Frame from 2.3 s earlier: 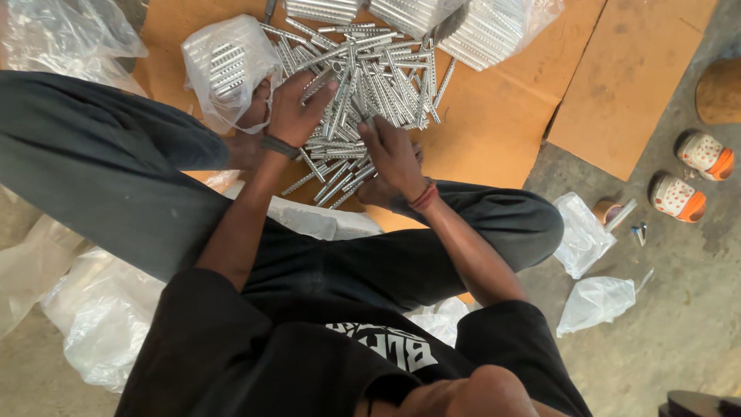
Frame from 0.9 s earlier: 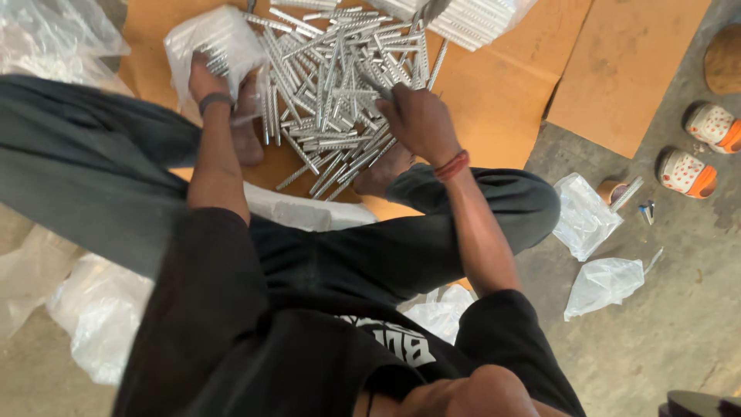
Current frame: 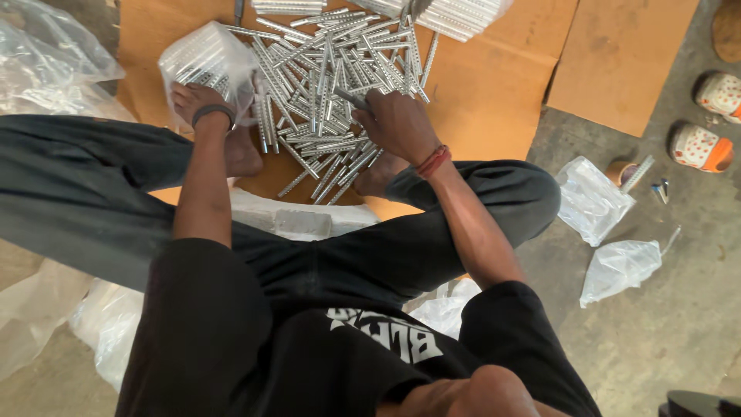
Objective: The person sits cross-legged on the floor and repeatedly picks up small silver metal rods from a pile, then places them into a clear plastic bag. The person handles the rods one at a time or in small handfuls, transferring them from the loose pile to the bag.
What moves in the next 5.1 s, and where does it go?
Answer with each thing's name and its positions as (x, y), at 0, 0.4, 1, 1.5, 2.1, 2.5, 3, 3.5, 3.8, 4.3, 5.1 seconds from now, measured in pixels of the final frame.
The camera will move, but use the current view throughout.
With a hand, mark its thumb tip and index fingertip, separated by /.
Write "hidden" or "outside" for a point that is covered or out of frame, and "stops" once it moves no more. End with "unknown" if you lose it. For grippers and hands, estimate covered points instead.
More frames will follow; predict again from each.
dark grey hand tool: (354, 101) (333, 120) (337, 116) (338, 127) (321, 174) (321, 164) (332, 128) (331, 123) (335, 131) (335, 113) (374, 107)
small bunch of silver rods: hidden (230, 53) (259, 70) (293, 72) hidden hidden hidden hidden hidden hidden hidden
small bunch of silver rods: hidden hidden hidden hidden hidden hidden (259, 75) (279, 71) (207, 49) (273, 86) hidden
left hand: (215, 89)/(185, 82) (242, 62)/(243, 53) (280, 67)/(270, 67) (314, 83)/(303, 74) (220, 68)/(207, 59) (241, 95)/(221, 100) (250, 64)/(267, 75) (283, 68)/(293, 67) (213, 27)/(232, 44) (314, 105)/(308, 100) (280, 71)/(284, 55)
right hand: (355, 113)/(376, 114) (329, 130)/(351, 134) (333, 124)/(353, 130) (337, 126)/(341, 146) (326, 186)/(344, 184) (328, 178)/(344, 175) (327, 140)/(351, 150) (326, 129)/(339, 148) (328, 132)/(345, 142) (336, 125)/(354, 129) (368, 115)/(389, 121)

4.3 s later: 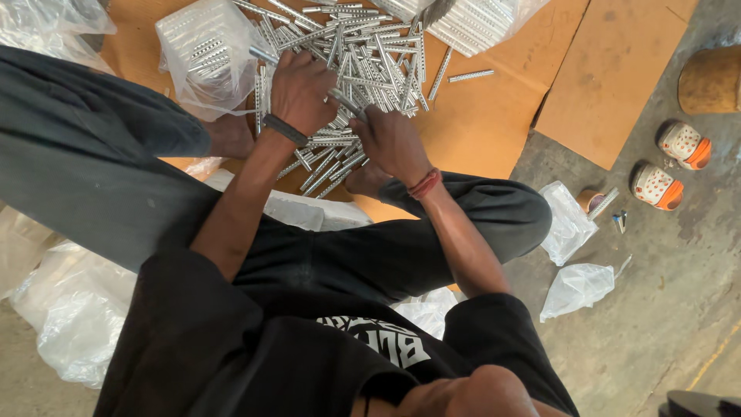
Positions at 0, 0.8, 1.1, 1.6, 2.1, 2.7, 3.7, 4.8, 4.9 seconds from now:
dark grey hand tool: (354, 110) (390, 110) (369, 105) (354, 108) (344, 120) (345, 113) (327, 134) stops
small bunch of silver rods: hidden hidden hidden (272, 59) (298, 62) (309, 58) hidden hidden hidden
left hand: (332, 99)/(328, 93) (297, 59)/(304, 44) (225, 64)/(210, 45) (264, 54)/(278, 65) (299, 61)/(294, 51) (321, 67)/(318, 60) (219, 67)/(203, 46) (263, 43)/(274, 49) (273, 45)/(282, 49)
right hand: (354, 122)/(370, 129) (384, 116)/(401, 126) (368, 113)/(385, 122) (351, 119)/(371, 126) (339, 128)/(358, 137) (343, 128)/(350, 134) (332, 156)/(325, 142) (333, 157)/(325, 141) (338, 159)/(323, 138)

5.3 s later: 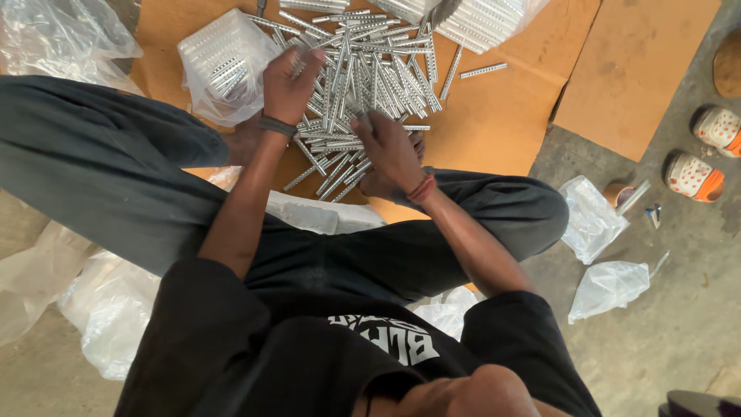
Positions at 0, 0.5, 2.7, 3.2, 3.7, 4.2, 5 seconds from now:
dark grey hand tool: (365, 120) (366, 120) hidden (351, 115) (370, 76) (354, 117) (390, 85)
small bunch of silver rods: (301, 60) (315, 91) hidden hidden hidden hidden hidden
small bunch of silver rods: hidden hidden hidden (297, 56) (323, 56) (317, 96) hidden
left hand: (315, 55)/(311, 69) (336, 101)/(332, 100) (321, 54)/(320, 58) (273, 35)/(298, 49) (334, 60)/(339, 52) (339, 94)/(325, 102) (237, 78)/(234, 67)
right hand: (353, 124)/(366, 136) (364, 127)/(379, 131) (381, 99)/(384, 108) (341, 129)/(355, 132) (367, 84)/(376, 101) (355, 124)/(368, 133) (386, 93)/(402, 103)

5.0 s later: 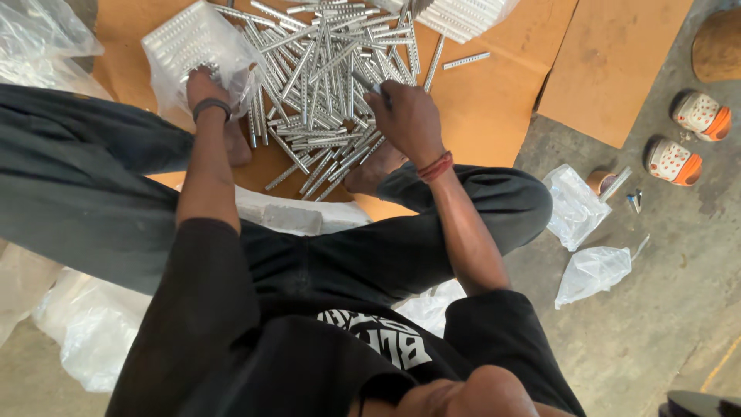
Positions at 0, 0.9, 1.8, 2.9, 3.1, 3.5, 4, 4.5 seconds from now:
dark grey hand tool: (373, 87) (359, 93) (367, 98) (385, 96) (386, 108) (370, 105) (364, 109) (339, 122)
small bunch of silver rods: hidden (207, 59) (303, 77) hidden hidden hidden hidden hidden
small bunch of silver rods: hidden hidden hidden hidden hidden (231, 85) (289, 59) (297, 78)
left hand: (215, 78)/(211, 66) (233, 66)/(204, 71) (312, 76)/(313, 80) (209, 67)/(200, 62) (219, 72)/(202, 60) (228, 71)/(234, 86) (290, 62)/(297, 48) (266, 59)/(290, 71)
right hand: (369, 95)/(385, 104) (356, 104)/(376, 113) (360, 107)/(363, 101) (384, 108)/(389, 101) (379, 115)/(387, 110) (371, 116)/(377, 111) (362, 119)/(371, 120) (336, 129)/(345, 141)

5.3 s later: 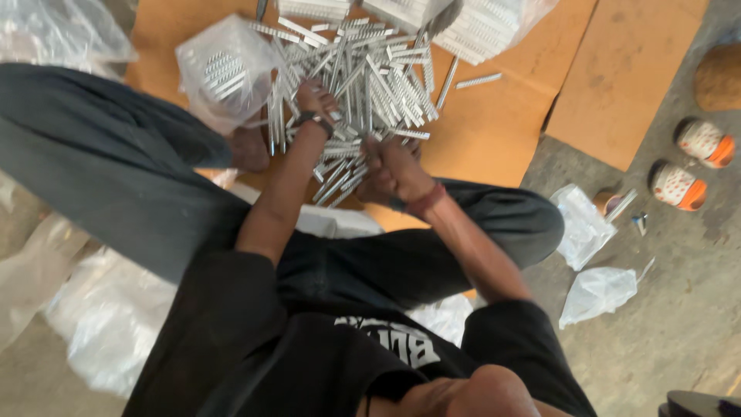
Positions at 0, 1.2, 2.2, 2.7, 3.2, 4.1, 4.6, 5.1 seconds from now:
dark grey hand tool: (372, 139) (369, 101) (385, 117) (368, 137) (430, 111) (404, 125) (375, 140) (372, 133)
small bunch of silver rods: hidden (241, 108) (333, 91) (324, 114) (370, 100) hidden hidden hidden
small bunch of silver rods: hidden hidden hidden hidden hidden hidden (309, 101) (330, 98)
left hand: (319, 71)/(323, 85) (243, 76)/(237, 73) (344, 91)/(323, 99) (349, 129)/(352, 125) (363, 110)/(369, 91) (271, 97)/(256, 97) (311, 98)/(309, 93) (337, 97)/(334, 91)
right hand: (371, 160)/(366, 142) (375, 112)/(369, 127) (381, 125)/(386, 119) (368, 143)/(374, 145) (425, 119)/(431, 116) (402, 135)/(404, 129) (373, 151)/(379, 145) (371, 137)/(374, 147)

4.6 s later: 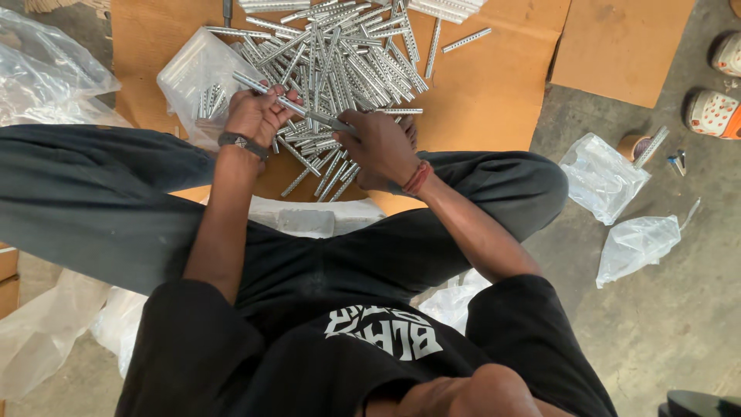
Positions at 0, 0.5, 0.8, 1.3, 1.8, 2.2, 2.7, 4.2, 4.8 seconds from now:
dark grey hand tool: (336, 124) (336, 117) (339, 123) (365, 78) (344, 85) (323, 103) (336, 120) (347, 76) (331, 102)
small bunch of silver rods: (271, 95) (293, 88) (319, 104) hidden hidden hidden hidden hidden hidden
small bunch of silver rods: hidden hidden hidden hidden (215, 92) (285, 96) (280, 107) hidden hidden
small bunch of silver rods: hidden hidden hidden hidden hidden hidden hidden (217, 94) (266, 83)
left hand: (273, 92)/(269, 87) (299, 85)/(295, 80) (306, 88)/(307, 83) (256, 78)/(241, 63) (222, 96)/(210, 93) (288, 101)/(285, 96) (295, 110)/(297, 102) (226, 90)/(220, 92) (287, 93)/(273, 96)
right hand: (335, 136)/(342, 128) (334, 121)/(341, 132) (332, 132)/(343, 132) (368, 82)/(363, 99) (351, 91)/(347, 112) (330, 115)/(344, 122) (342, 129)/(349, 127) (351, 84)/(359, 114) (335, 110)/(352, 121)

